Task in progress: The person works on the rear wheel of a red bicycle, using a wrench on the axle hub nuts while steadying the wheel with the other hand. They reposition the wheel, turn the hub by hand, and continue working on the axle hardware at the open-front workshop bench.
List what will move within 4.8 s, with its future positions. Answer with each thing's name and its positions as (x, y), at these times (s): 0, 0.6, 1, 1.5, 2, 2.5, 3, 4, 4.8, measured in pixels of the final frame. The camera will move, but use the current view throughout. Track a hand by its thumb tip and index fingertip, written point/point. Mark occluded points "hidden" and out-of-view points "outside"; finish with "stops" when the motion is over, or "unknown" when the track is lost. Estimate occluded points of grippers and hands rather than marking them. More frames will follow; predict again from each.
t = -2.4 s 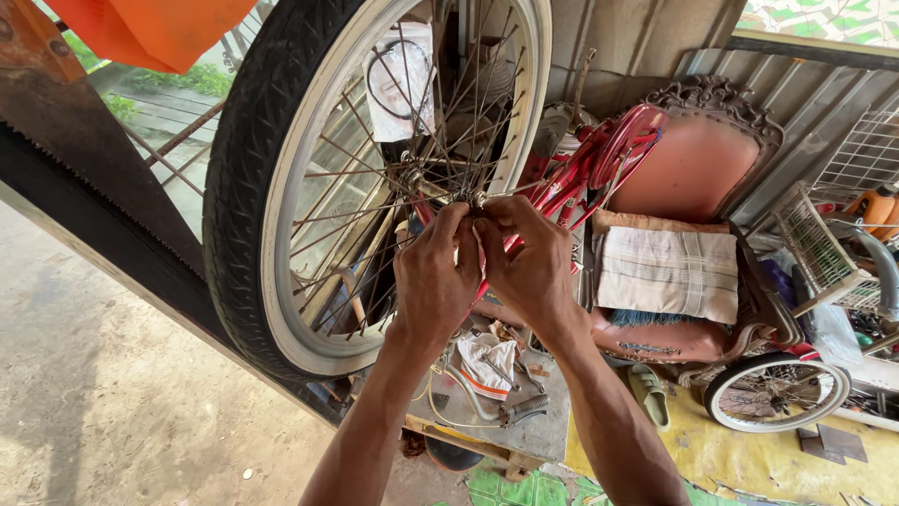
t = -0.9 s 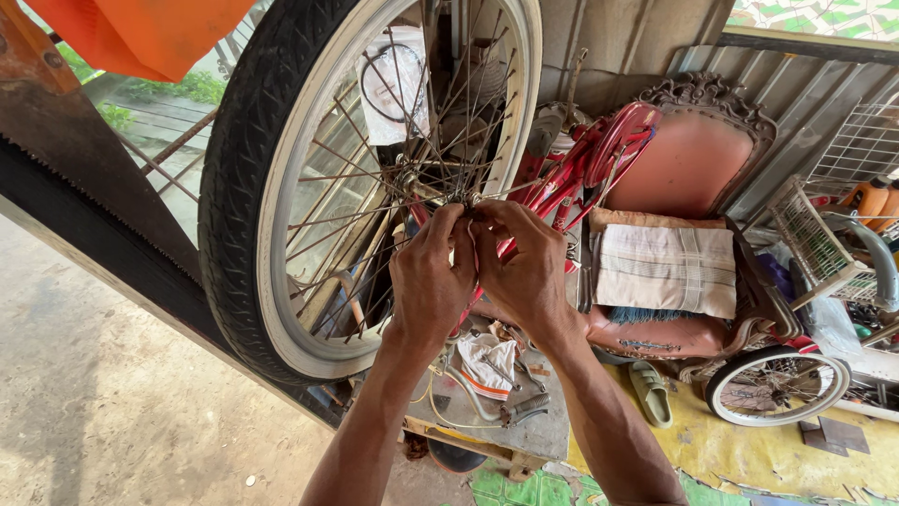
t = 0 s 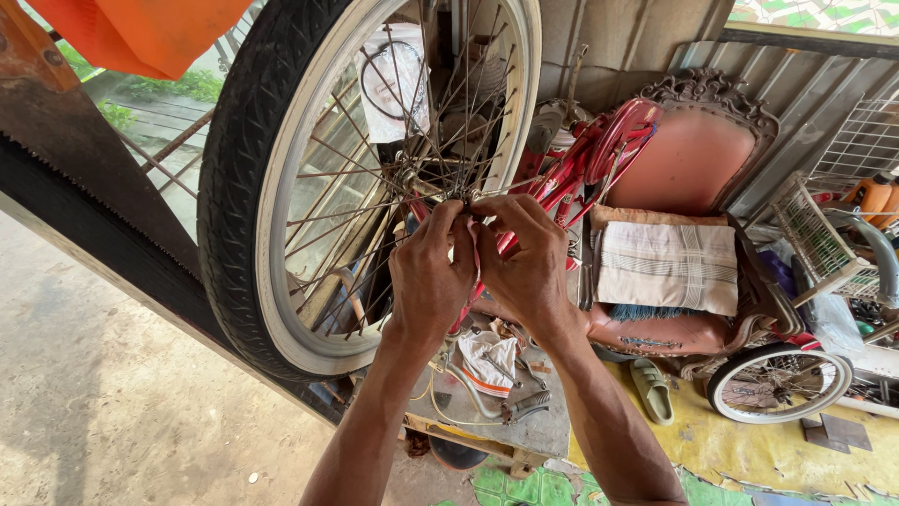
right hand: (478, 222)/(475, 202) (479, 222)/(478, 205) (482, 213)/(480, 208) (480, 225)/(475, 207) (479, 219)/(481, 206) (482, 222)/(483, 206) (478, 218)/(478, 206) (485, 231)/(479, 206) (479, 246)/(480, 214)

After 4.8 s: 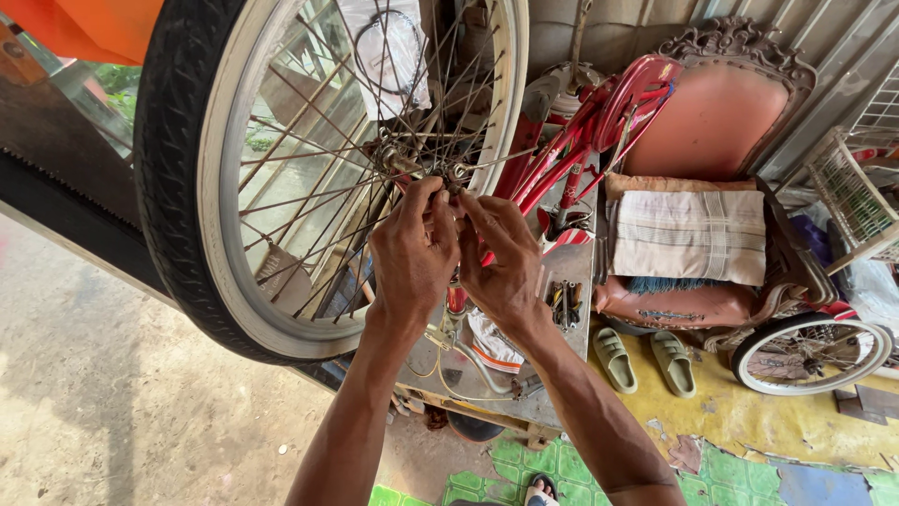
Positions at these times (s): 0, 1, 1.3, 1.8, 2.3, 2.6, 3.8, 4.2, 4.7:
left hand: (447, 198)/(444, 183) (449, 201)/(442, 187) (447, 198)/(439, 184) (450, 197)/(440, 187) (448, 193)/(441, 187) (448, 194)/(441, 189) (431, 211)/(426, 201) (360, 438)/(371, 429) (255, 241)/(284, 219)
right hand: (464, 224)/(461, 191) (491, 202)/(472, 184) (499, 185)/(484, 185) (487, 161)/(487, 159) (488, 166)/(484, 168) (492, 167)/(487, 169) (485, 154)/(481, 154) (493, 150)/(492, 153) (496, 145)/(496, 150)

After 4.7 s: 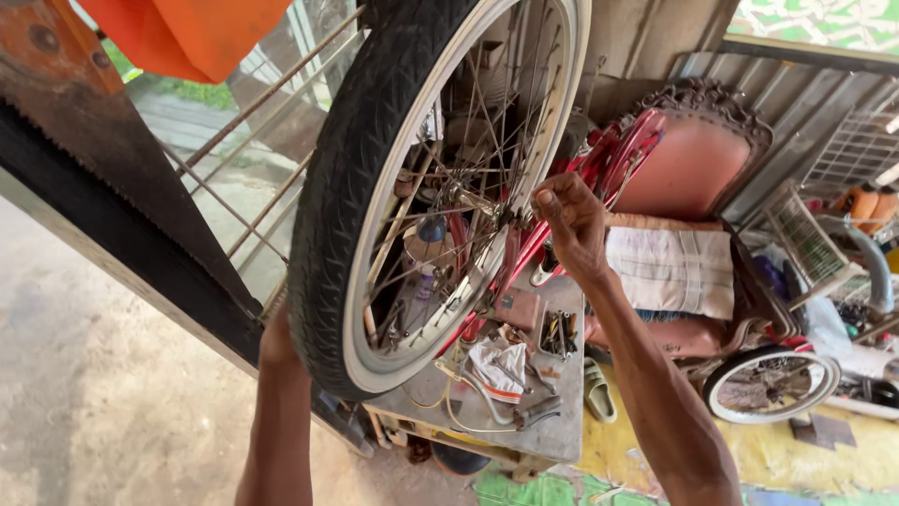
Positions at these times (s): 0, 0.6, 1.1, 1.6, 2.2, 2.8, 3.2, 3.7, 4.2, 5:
left hand: (301, 284)/(326, 261) (409, 182)/(445, 166) (428, 165)/(440, 181) (437, 154)/(439, 181) (429, 151)/(432, 186) (434, 153)/(433, 184) (435, 159)/(440, 187) (424, 175)/(431, 197) (445, 189)/(448, 202) (434, 180)/(435, 175)
right hand: (545, 193)/(540, 197) (542, 203)/(536, 205) (549, 207)/(543, 210) (548, 207)/(542, 212) (533, 211)/(530, 214) (552, 222)/(551, 213) (534, 237)/(539, 220) (541, 238)/(543, 218) (549, 218)/(555, 241) (537, 231)/(538, 213)

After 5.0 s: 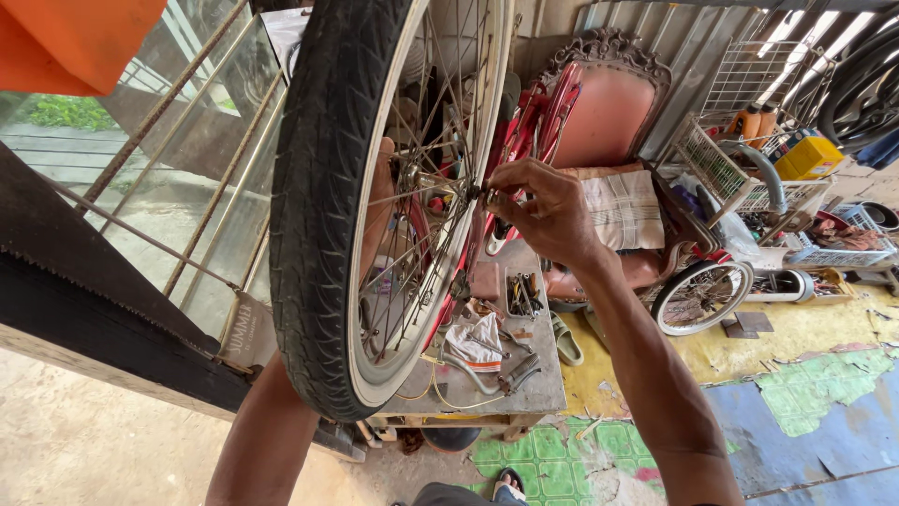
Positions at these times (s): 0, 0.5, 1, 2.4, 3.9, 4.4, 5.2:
bicycle wheel with black tyre and white rim: (393, 180) (393, 180) (393, 180) (393, 180) (393, 180) (413, 169) (420, 184)
left hand: (382, 164)/(381, 158) (387, 159)/(379, 142) (386, 161)/(380, 147) (379, 170)/(382, 156) (350, 213)/(363, 156) (397, 145)/(401, 151) (398, 114)/(378, 152)
right hand: (493, 201)/(492, 183) (492, 198)/(485, 182) (499, 191)/(504, 185) (473, 211)/(487, 199) (508, 180)/(506, 214) (506, 174)/(507, 203) (503, 204)/(507, 192)

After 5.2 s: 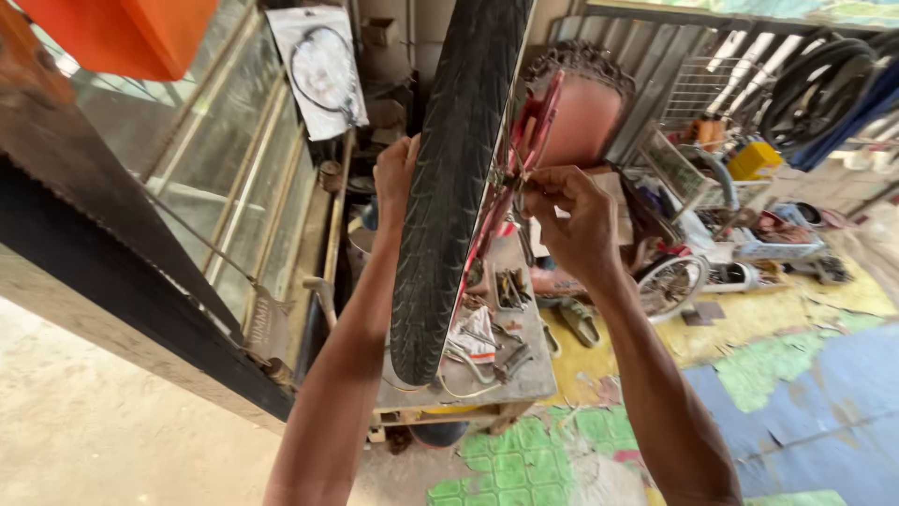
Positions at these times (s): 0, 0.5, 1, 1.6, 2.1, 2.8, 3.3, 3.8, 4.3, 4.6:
bicycle wheel with black tyre and white rim: (461, 176) (501, 149) (522, 161) (328, 133) (364, 136) (363, 128) (378, 130) (377, 138) (362, 140) (369, 148)
small metal axle nut: hidden (443, 151) (441, 159) (457, 166) (453, 166) (432, 155) (433, 159) (432, 162) (431, 160) (424, 158)
left hand: (426, 114)/(405, 150) (434, 134)/(439, 170) (420, 141)/(440, 169) (453, 182)/(454, 168) (450, 179)/(453, 171) (427, 164)/(433, 139) (418, 147)/(429, 139) (426, 160)/(426, 155) (429, 119)/(425, 148) (414, 166)/(418, 150)
right hand: (535, 194)/(535, 184) (549, 177)/(538, 184) (603, 158)/(594, 156) outside outside outside outside outside outside outside

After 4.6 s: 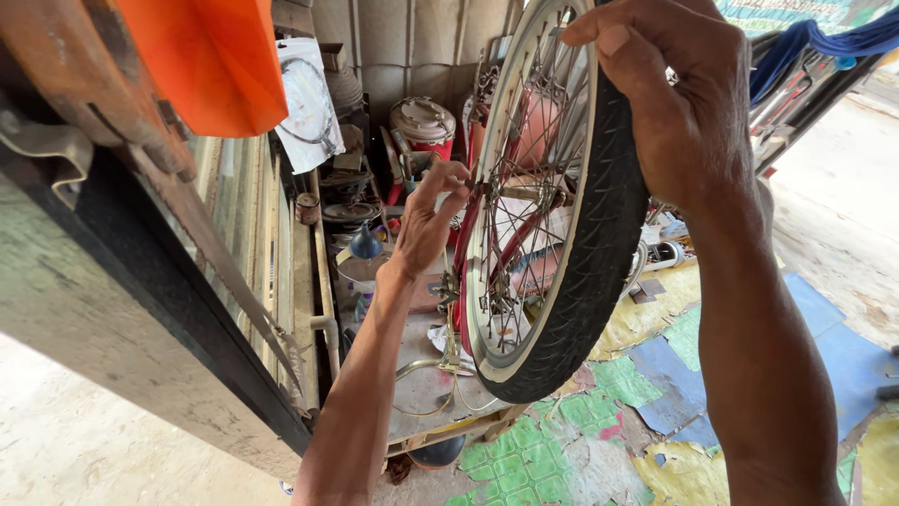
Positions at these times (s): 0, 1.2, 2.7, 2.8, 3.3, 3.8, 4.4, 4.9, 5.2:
bicycle wheel with black tyre and white rim: (555, 190) (553, 192) (554, 193) (557, 193) (553, 196) (563, 201) (582, 216) (556, 202) (552, 202)
left hand: (463, 193)/(462, 178) (462, 188)/(460, 180) (461, 171)/(456, 188) (462, 173)/(458, 182) (456, 191)/(459, 181) (461, 176)/(463, 184) (458, 185)/(461, 190) (463, 175)/(461, 184) (457, 187)/(461, 190)
right hand: (615, 41)/(584, 46) (613, 48)/(577, 51) (609, 48)/(574, 50) (608, 45)/(573, 48) (606, 43)/(573, 44) (603, 45)/(575, 53) (604, 54)/(571, 61) (609, 52)/(571, 52) (607, 46)/(575, 51)

